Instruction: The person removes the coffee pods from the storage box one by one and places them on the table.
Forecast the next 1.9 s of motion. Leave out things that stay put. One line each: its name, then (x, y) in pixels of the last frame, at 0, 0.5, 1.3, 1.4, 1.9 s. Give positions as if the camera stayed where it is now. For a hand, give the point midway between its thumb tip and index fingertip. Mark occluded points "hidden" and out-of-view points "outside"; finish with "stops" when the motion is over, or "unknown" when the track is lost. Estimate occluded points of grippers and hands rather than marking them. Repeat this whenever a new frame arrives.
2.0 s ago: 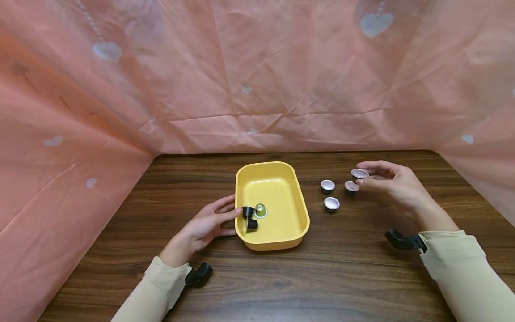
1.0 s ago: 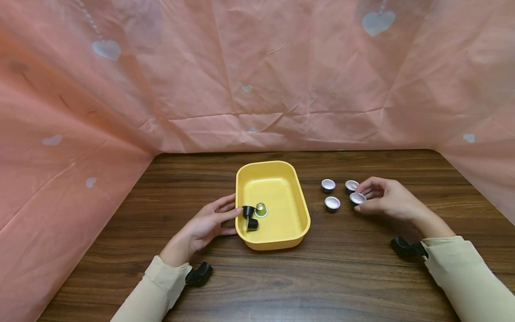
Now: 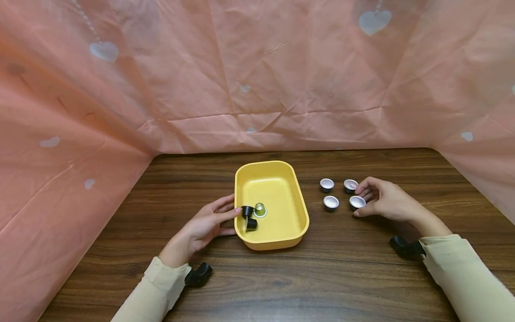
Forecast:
right hand: (359, 203) (362, 194) (359, 174) (354, 170) unknown

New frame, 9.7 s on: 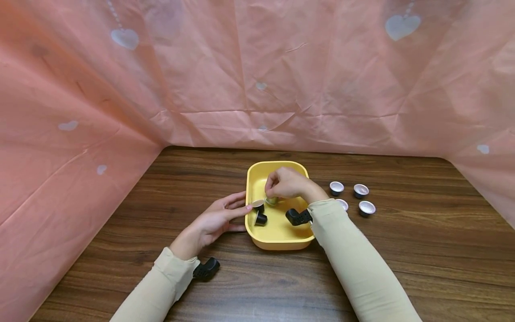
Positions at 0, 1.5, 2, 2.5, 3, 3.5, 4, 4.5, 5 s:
green coffee pod with foil lid: (272, 200) (281, 208) (275, 206) (271, 202) stops
right hand: (273, 195) (282, 205) (279, 204) (275, 201) (277, 201) stops

